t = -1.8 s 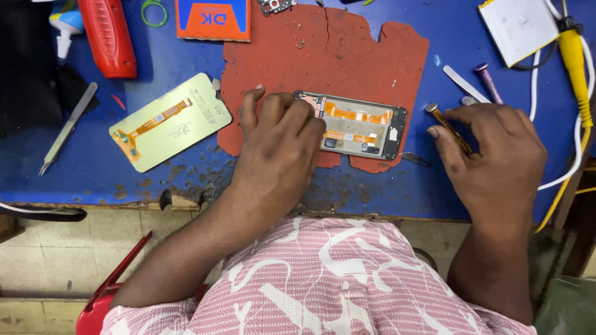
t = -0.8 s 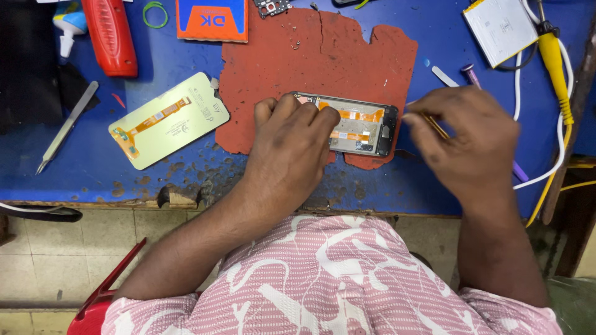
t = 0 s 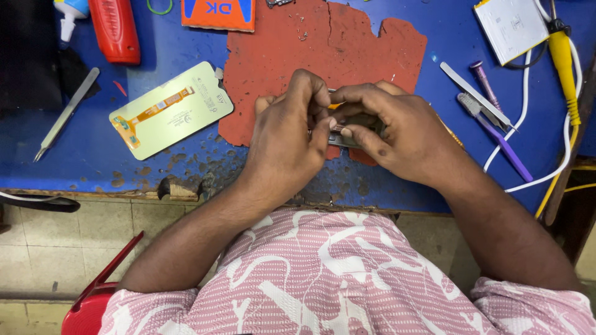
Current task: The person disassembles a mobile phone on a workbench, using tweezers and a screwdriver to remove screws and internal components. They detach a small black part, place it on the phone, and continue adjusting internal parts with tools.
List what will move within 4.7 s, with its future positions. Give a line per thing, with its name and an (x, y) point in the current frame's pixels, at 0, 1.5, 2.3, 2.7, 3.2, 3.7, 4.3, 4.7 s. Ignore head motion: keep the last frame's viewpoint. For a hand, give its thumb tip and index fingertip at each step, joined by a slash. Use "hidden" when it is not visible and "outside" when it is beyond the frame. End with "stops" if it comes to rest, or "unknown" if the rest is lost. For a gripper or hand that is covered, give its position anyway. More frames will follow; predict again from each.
left hand: (331, 122)/(321, 102) (306, 152)/(315, 123) (301, 143)/(307, 124) (313, 148)/(313, 123) (308, 147)/(311, 122) (303, 147)/(312, 125) (300, 151)/(312, 125) (297, 151)/(312, 124)
right hand: (350, 131)/(340, 96) (337, 132)/(331, 116) (339, 136)/(333, 119) (337, 134)/(328, 117) (399, 120)/(390, 108) (368, 148)/(358, 126) (356, 150)/(342, 122) (356, 153)/(339, 123)

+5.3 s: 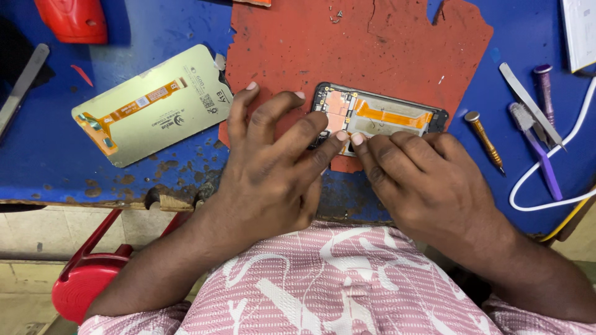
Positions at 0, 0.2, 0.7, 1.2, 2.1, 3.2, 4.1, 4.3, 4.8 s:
opened smartphone frame: (378, 123) (378, 123) (380, 131) (369, 129) (342, 129) (368, 165) (354, 149) (347, 143) (356, 139)
left hand: (312, 166)/(336, 142) (309, 164)/(331, 140) (306, 161)/(327, 139) (288, 142)/(307, 121) (294, 109)/(376, 117) (348, 146)/(377, 177) (327, 130)/(372, 147) (313, 116)/(371, 127) (315, 110)/(365, 112)
right hand: (377, 172)/(362, 141) (380, 172)/(362, 139) (382, 175)/(391, 119) (378, 173)/(392, 86) (369, 150)/(410, 107) (377, 155)/(394, 150) (353, 209)/(402, 217) (367, 221)/(413, 237) (343, 178)/(367, 142)

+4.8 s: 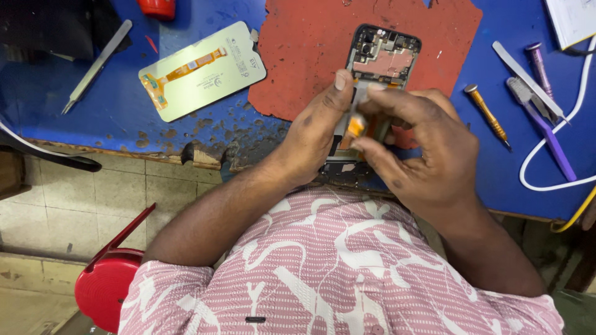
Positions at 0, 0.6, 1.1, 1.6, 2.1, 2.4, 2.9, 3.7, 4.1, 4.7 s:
opened smartphone frame: (372, 105) (380, 111) (380, 113) (383, 117) (381, 121) stops
left hand: (335, 76)/(381, 90) (349, 87)/(387, 101) (348, 92)/(387, 109) (347, 98)/(387, 113) (374, 152)/(389, 116) (372, 151)/(387, 111) (373, 150)/(385, 111) (374, 135)/(386, 108) (373, 134)/(387, 109) (371, 128)/(384, 116)
right hand: (358, 144)/(383, 101) (368, 132)/(388, 112) (369, 126)/(388, 106) (371, 116)/(411, 82) (379, 112)/(404, 92) (383, 116)/(399, 101) (382, 109)/(401, 99) (374, 107)/(396, 100) (376, 106)/(399, 101) (393, 104)/(413, 94)

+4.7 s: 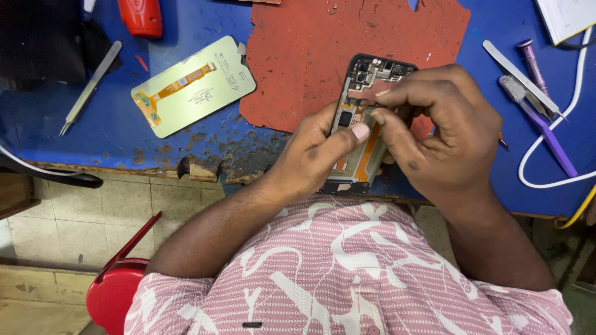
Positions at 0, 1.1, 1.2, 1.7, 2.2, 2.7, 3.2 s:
opened smartphone frame: (365, 125) (366, 128) (366, 128) (366, 138) (371, 133) (371, 114) (364, 114)
left hand: (358, 131)/(372, 119) (353, 119)/(374, 103) (354, 119)/(368, 109) (361, 128)/(376, 107) (361, 123)/(370, 107) (361, 109)/(370, 85) (360, 121)/(359, 93)
right hand: (375, 108)/(391, 98) (369, 121)/(368, 111) (367, 121)/(367, 109) (380, 134)/(375, 117) (411, 116)/(403, 105) (370, 152)/(396, 89) (373, 153)/(391, 90)

